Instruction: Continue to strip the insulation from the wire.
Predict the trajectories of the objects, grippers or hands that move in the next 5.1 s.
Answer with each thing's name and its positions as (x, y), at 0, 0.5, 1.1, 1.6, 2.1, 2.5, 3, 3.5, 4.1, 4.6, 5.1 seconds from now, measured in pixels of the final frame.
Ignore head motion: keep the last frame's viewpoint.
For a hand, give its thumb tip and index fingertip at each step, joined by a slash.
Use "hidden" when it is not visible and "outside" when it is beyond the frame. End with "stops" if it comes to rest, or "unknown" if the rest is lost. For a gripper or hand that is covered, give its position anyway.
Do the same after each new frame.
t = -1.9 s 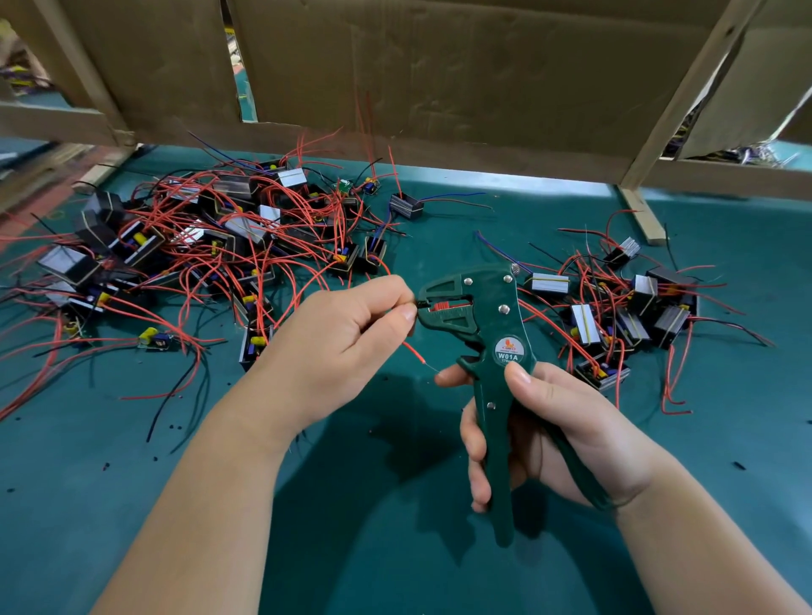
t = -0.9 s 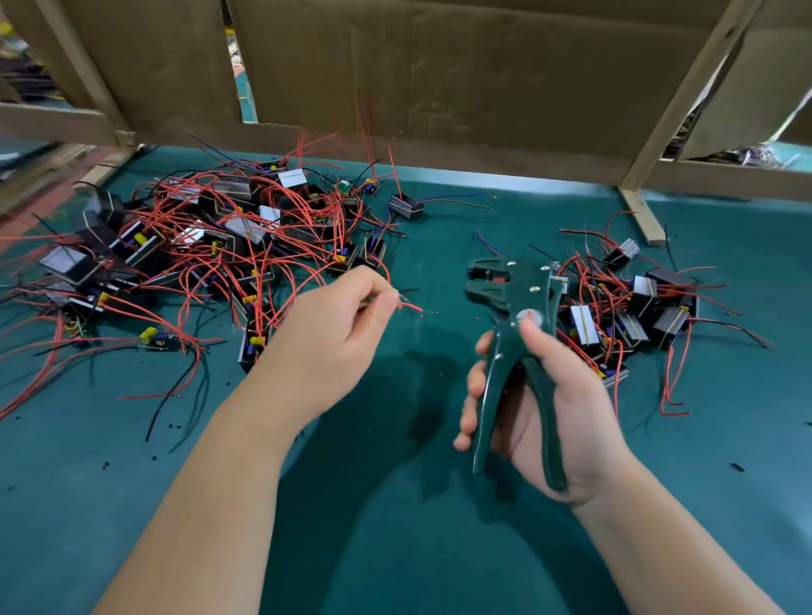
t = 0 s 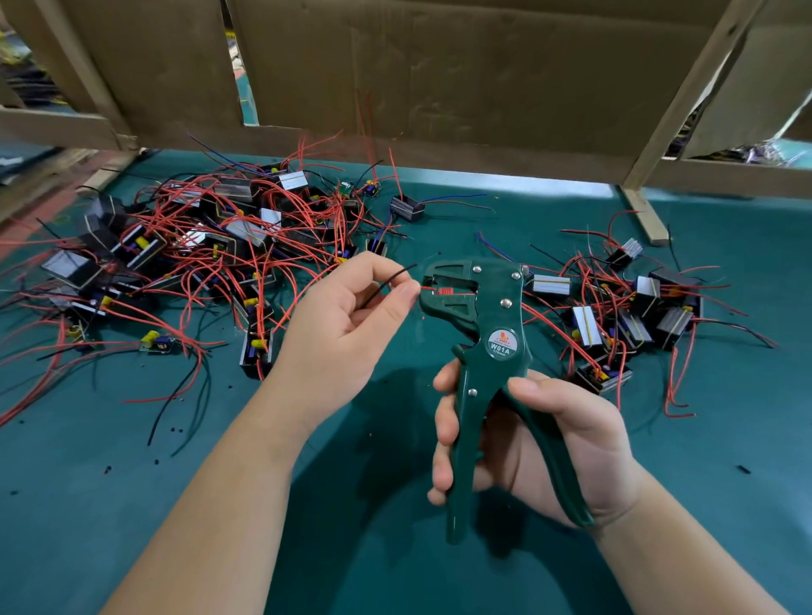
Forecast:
green wire stripper: (497, 345) (499, 346) (504, 346) (511, 320) (562, 305) (535, 311) (537, 310) (530, 317) (620, 286) (623, 283) (573, 296)
small black module with red and black wires: hidden hidden hidden hidden (376, 407) (370, 423) (338, 455) (424, 359) hidden hidden hidden
small black module with red and black wires: (258, 351) (258, 351) (258, 351) (258, 351) (258, 351) (258, 351) (258, 351) (258, 351) (266, 316) (271, 291) (366, 288)
left hand: (411, 285)/(411, 300) (416, 284)/(416, 297) (391, 274)/(411, 295) (439, 330)/(438, 357) (411, 304)/(423, 333) (429, 326)/(439, 353) (433, 372)/(430, 403) (362, 272)/(380, 283) (289, 278)/(271, 226) (306, 271)/(258, 215) (340, 258)/(336, 219)
right hand: (494, 387)/(425, 386) (491, 385)/(436, 391) (466, 356)/(458, 397) (503, 354)/(431, 316) (552, 322)/(491, 312) (528, 357)/(449, 312) (513, 334)/(469, 309) (546, 350)/(456, 326) (562, 332)/(559, 301) (565, 323)/(570, 287) (527, 337)/(542, 332)

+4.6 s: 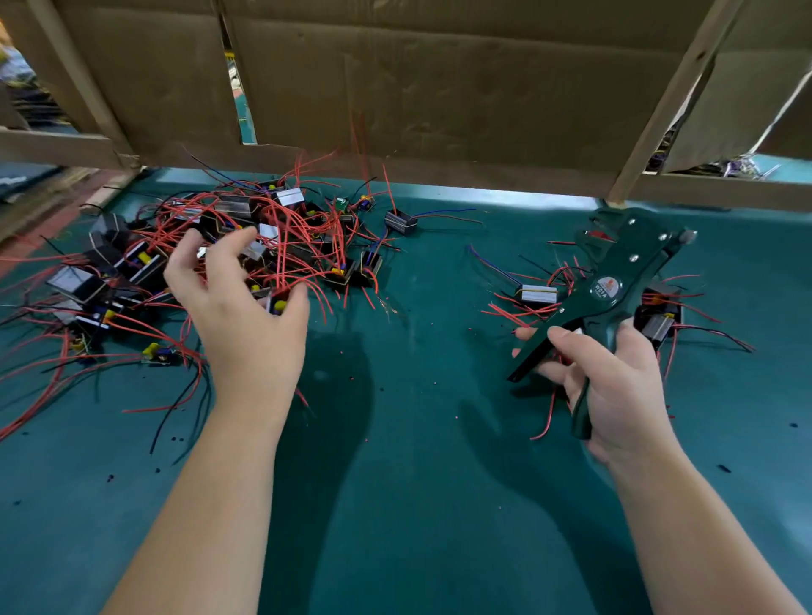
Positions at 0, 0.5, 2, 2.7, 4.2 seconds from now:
green wire stripper: (603, 292) (557, 305) (511, 321) (509, 321) (486, 344)
small black module with red and black wires: (270, 303) (361, 299) (400, 344) (391, 343) hidden
left hand: (303, 283)/(258, 231) (336, 271)/(332, 234) (286, 271)/(174, 247) (434, 331)/(437, 312) (394, 300)/(405, 320)
right hand: (549, 330)/(555, 295) (515, 344)/(529, 339) (509, 367)/(436, 324) (505, 366)/(434, 323) (485, 391)/(422, 378)

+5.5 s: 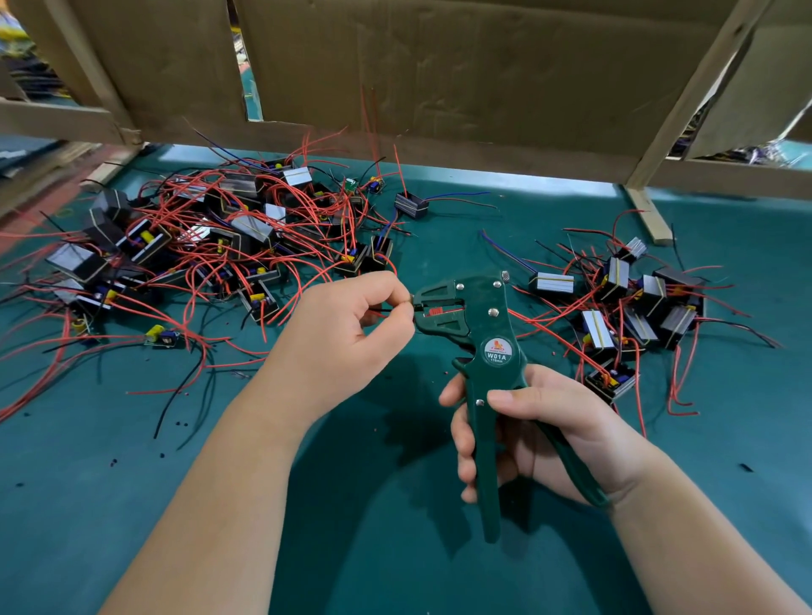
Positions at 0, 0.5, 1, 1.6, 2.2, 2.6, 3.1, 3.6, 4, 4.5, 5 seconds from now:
green wire stripper: (494, 353) (497, 354) (488, 337) (490, 340) (496, 348) (494, 341) (528, 318) (519, 313) (573, 294) (488, 333) (552, 298)
small black module with red and black wires: hidden hidden hidden hidden hidden hidden hidden hidden (355, 425) (397, 324) (501, 248)
left hand: (407, 308)/(404, 329) (410, 304)/(403, 329) (396, 296)/(400, 323) (403, 284)/(408, 303) (414, 294)/(405, 312) (414, 288)/(407, 290) (398, 294)/(397, 311) (435, 317)/(431, 337) (428, 357)/(424, 378) (341, 273)/(356, 273) (312, 250)/(319, 236)
right hand: (480, 405)/(436, 401) (482, 401)/(441, 401) (472, 333)/(447, 390) (505, 362)/(427, 380) (496, 370)/(439, 396) (476, 339)/(445, 392) (510, 335)/(468, 334) (494, 350)/(440, 307) (541, 320)/(491, 286) (498, 389)/(409, 359) (498, 354)/(487, 300)

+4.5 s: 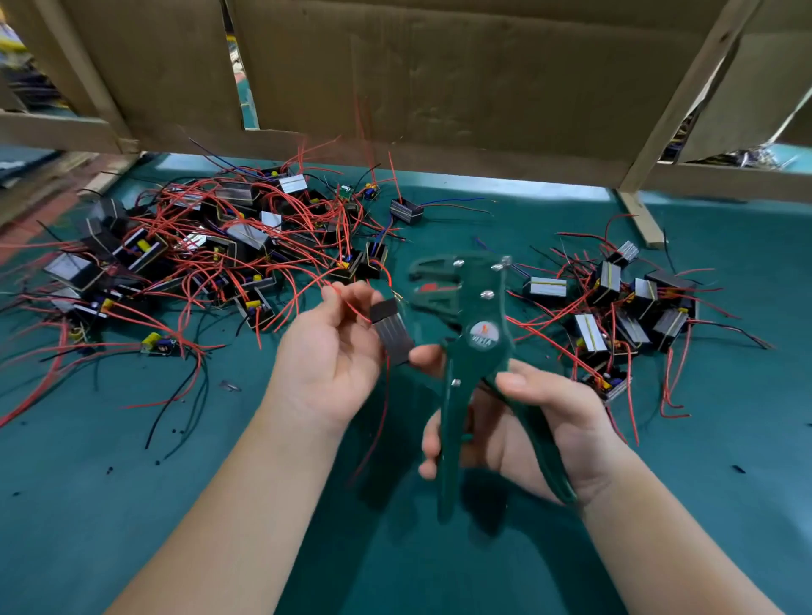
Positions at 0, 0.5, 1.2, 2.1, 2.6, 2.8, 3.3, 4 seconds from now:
green wire stripper: (478, 339) (542, 303) (559, 302) (548, 307) (539, 311) (535, 312) (537, 307) (550, 306)
small black module with red and black wires: (391, 330) (492, 254) hidden hidden (566, 279) stops
small black module with red and black wires: hidden hidden hidden (336, 295) (389, 320) (391, 326) (397, 341) (392, 354)
left hand: (336, 280)/(350, 280) (306, 258)/(312, 243) (322, 274)/(298, 245) (371, 293)/(335, 254) (443, 324)/(414, 298) (430, 314)/(402, 339) (445, 312)/(422, 269) (395, 274)/(429, 262)
right hand: (487, 394)/(401, 364) (489, 359)/(478, 305) (507, 340)/(503, 304) (508, 342)/(492, 312) (532, 359)/(461, 314) (531, 357)/(452, 316) (531, 347)/(456, 304) (544, 348)/(469, 307)

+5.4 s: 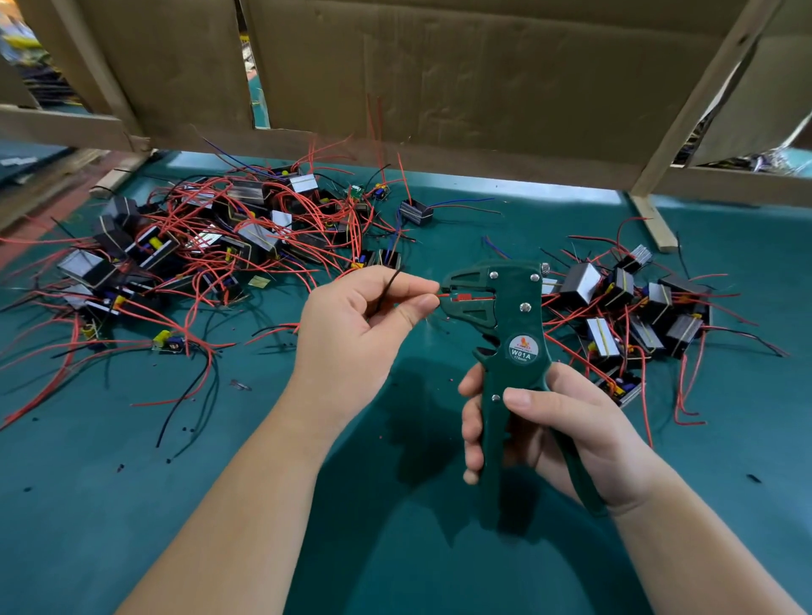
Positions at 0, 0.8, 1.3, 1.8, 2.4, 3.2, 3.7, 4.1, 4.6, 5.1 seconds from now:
green wire stripper: (518, 350) (518, 358) (515, 344) (533, 332) (512, 346) (513, 354) (514, 342) (530, 330) (473, 367) (598, 297)
small black module with red and black wires: hidden hidden hidden hidden hidden hidden hidden (394, 356) (431, 346) (547, 305)
left hand: (435, 296)/(440, 284) (435, 311)/(430, 304) (421, 301)/(435, 307) (405, 296)/(394, 256) (411, 297)/(417, 299) (423, 296)/(430, 300) (418, 315)/(429, 307) (408, 286)/(407, 268) (406, 291)/(390, 260) (277, 284)/(247, 251)
right hand: (497, 401)/(456, 390) (496, 407)/(462, 402) (486, 344)/(472, 392) (517, 351)/(487, 378) (504, 401)/(453, 385) (486, 396)/(456, 399) (496, 340)/(471, 389) (507, 362)/(464, 354) (449, 428)/(404, 384) (544, 341)/(580, 287)

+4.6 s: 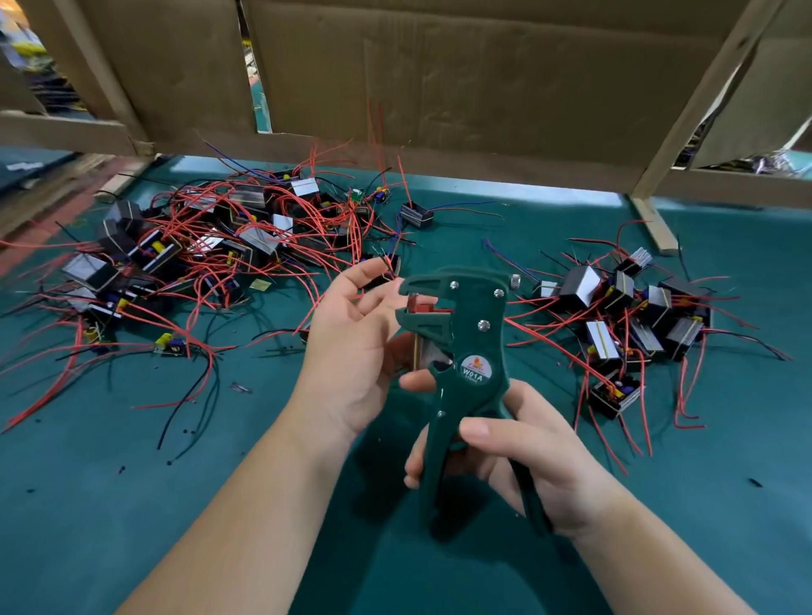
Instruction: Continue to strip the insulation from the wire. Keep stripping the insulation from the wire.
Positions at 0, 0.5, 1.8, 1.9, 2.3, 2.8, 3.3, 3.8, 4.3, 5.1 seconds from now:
green wire stripper: (471, 370) (596, 300) (553, 313) (566, 312) (539, 319) (556, 316) (531, 326) (503, 338) (513, 336) (532, 322)
small black module with red and black wires: (429, 349) (546, 307) hidden hidden hidden hidden hidden hidden hidden hidden
small black module with red and black wires: hidden hidden (397, 265) (435, 290) (465, 330) (473, 314) (463, 320) (446, 335) (441, 334) (419, 345)
left hand: (405, 294)/(389, 264) (278, 287)/(248, 255) (372, 282)/(377, 240) (398, 303)/(420, 265) (439, 328)/(439, 254) (445, 318)/(470, 289) (445, 317)/(445, 316) (428, 330)/(426, 315) (422, 308)/(456, 276) (419, 350)/(428, 337)
right hand: (446, 431)/(402, 387) (542, 344)/(579, 290) (519, 355)/(489, 321) (539, 361)/(483, 318) (517, 368)/(460, 319) (540, 365)/(471, 313) (508, 378)/(452, 326) (483, 395)/(436, 341) (488, 392)/(438, 337) (514, 373)/(455, 321)

